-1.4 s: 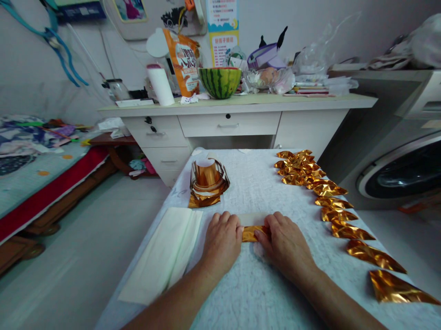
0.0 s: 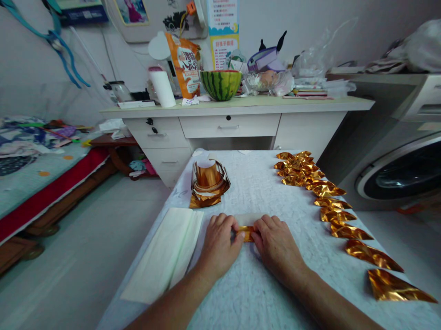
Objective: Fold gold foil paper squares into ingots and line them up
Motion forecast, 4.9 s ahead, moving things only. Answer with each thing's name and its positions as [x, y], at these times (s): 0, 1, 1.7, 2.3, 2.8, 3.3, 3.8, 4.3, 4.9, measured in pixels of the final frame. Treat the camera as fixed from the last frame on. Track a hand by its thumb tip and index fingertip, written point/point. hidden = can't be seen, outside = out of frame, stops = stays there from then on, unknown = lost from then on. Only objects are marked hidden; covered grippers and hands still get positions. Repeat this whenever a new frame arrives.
gold foil sheet with white backing: [247, 228] [247, 227] [253, 228] [255, 228] [255, 227] [253, 221] [252, 222] [253, 223] [253, 229]
right hand: [255, 232]/[254, 234] [252, 234]/[255, 233] [271, 234]/[266, 221] [272, 229]/[273, 224] [273, 230]/[275, 230] [269, 223]/[272, 231] [268, 225]/[271, 233] [269, 224]/[272, 232] [269, 230]/[267, 211]

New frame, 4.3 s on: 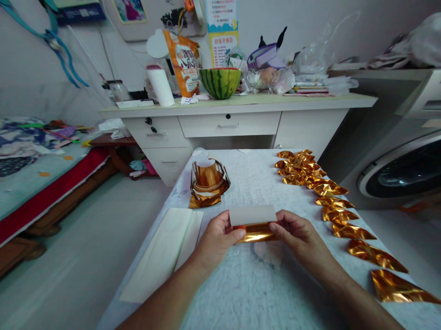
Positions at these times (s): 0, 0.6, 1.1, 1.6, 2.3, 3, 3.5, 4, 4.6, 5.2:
gold foil sheet with white backing: [254, 224] [254, 229] [249, 231] [251, 235] [252, 233] [255, 234] stops
left hand: [247, 230]/[246, 216] [238, 222]/[238, 209] [235, 225]/[239, 209] [246, 244]/[254, 243] [256, 250]/[258, 251] [253, 248]/[254, 252] [253, 243]/[254, 250] [251, 245]/[252, 250] [249, 242]/[250, 248] [251, 244]/[261, 244]
right hand: [270, 224]/[273, 232] [270, 230]/[267, 211] [258, 255]/[250, 250] [271, 255]/[252, 249] [270, 254]/[262, 248] [266, 242]/[266, 250] [266, 239]/[267, 248] [267, 238]/[268, 246] [266, 236]/[267, 245] [266, 238]/[263, 242]

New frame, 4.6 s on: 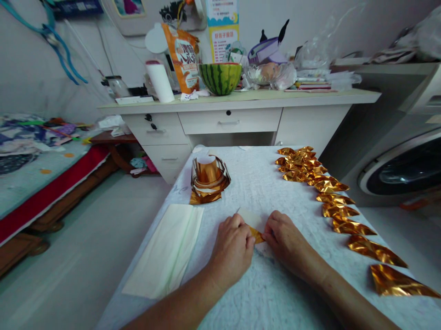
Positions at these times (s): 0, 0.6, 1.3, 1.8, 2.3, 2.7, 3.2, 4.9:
gold foil sheet with white backing: [256, 230] [256, 231] [257, 231] [258, 230] [249, 227] [250, 232] [249, 225] [264, 233]
left hand: [249, 237]/[250, 244] [251, 239]/[261, 239] [252, 241]/[259, 238] [250, 240]/[260, 237] [245, 231]/[241, 210] [240, 228]/[238, 205] [242, 224]/[238, 208] unknown
right hand: [266, 232]/[267, 241] [266, 233]/[263, 237] [267, 234]/[265, 223] [275, 228]/[271, 217] [263, 234]/[264, 222] [264, 237]/[263, 220] [266, 221]/[276, 197] [271, 227]/[270, 220]

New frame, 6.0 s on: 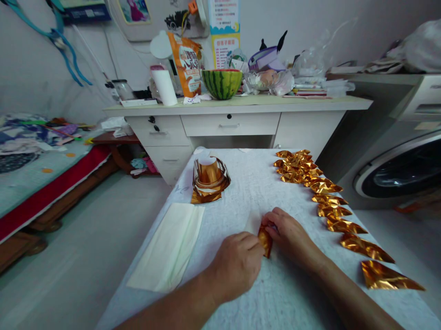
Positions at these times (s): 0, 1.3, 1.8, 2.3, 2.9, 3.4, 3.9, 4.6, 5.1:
left hand: [260, 256]/[261, 261] [253, 248]/[256, 254] [251, 249]/[252, 254] [250, 249]/[252, 253] [250, 248]/[252, 252] [250, 249]/[252, 251] [249, 249]/[254, 248] stops
right hand: [269, 227]/[263, 229] [262, 241]/[263, 247] [262, 240]/[263, 247] [262, 239]/[262, 246] [262, 239]/[261, 245] [262, 238]/[262, 244] [262, 239]/[262, 241] [257, 245]/[261, 244] [265, 243]/[259, 238]

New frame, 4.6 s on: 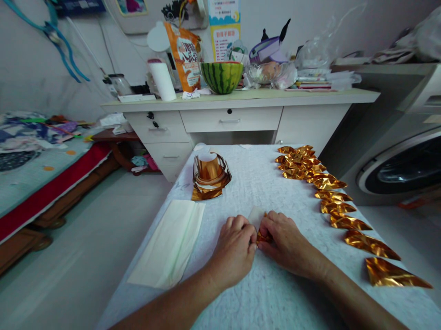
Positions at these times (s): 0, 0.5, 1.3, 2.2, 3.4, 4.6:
gold foil sheet with white backing: [258, 229] [260, 231] [262, 228] [261, 229] [255, 214] [248, 217]
left hand: [250, 246]/[256, 245] [250, 246]/[256, 245] [250, 245]/[256, 244] [255, 245]/[255, 243] [251, 218]/[252, 213] [244, 214]/[241, 209]
right hand: [259, 242]/[263, 241] [267, 240]/[261, 235] [279, 230]/[269, 226] [269, 223]/[268, 221] [263, 219]/[261, 214] [257, 228]/[259, 208]

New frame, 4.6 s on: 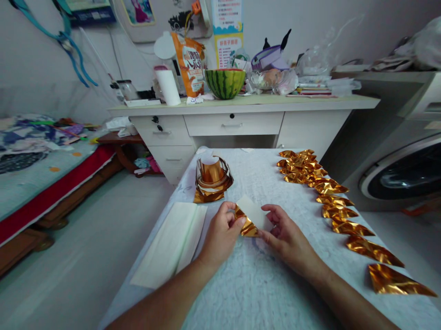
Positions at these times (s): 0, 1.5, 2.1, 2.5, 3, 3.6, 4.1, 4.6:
gold foil sheet with white backing: [249, 220] [245, 231] stops
left hand: [246, 217]/[243, 212] [233, 240]/[244, 236] [235, 244]/[240, 248] [239, 249]/[240, 246] [235, 244]/[240, 246] [238, 246]/[240, 247] [238, 247]/[240, 247] [241, 250]/[240, 247]
right hand: [258, 231]/[260, 212] [253, 253]/[245, 258] [251, 247]/[249, 251] [251, 246]/[250, 250] [248, 243]/[249, 249] [248, 243]/[249, 248] [247, 250]/[245, 254] [249, 245]/[246, 250]

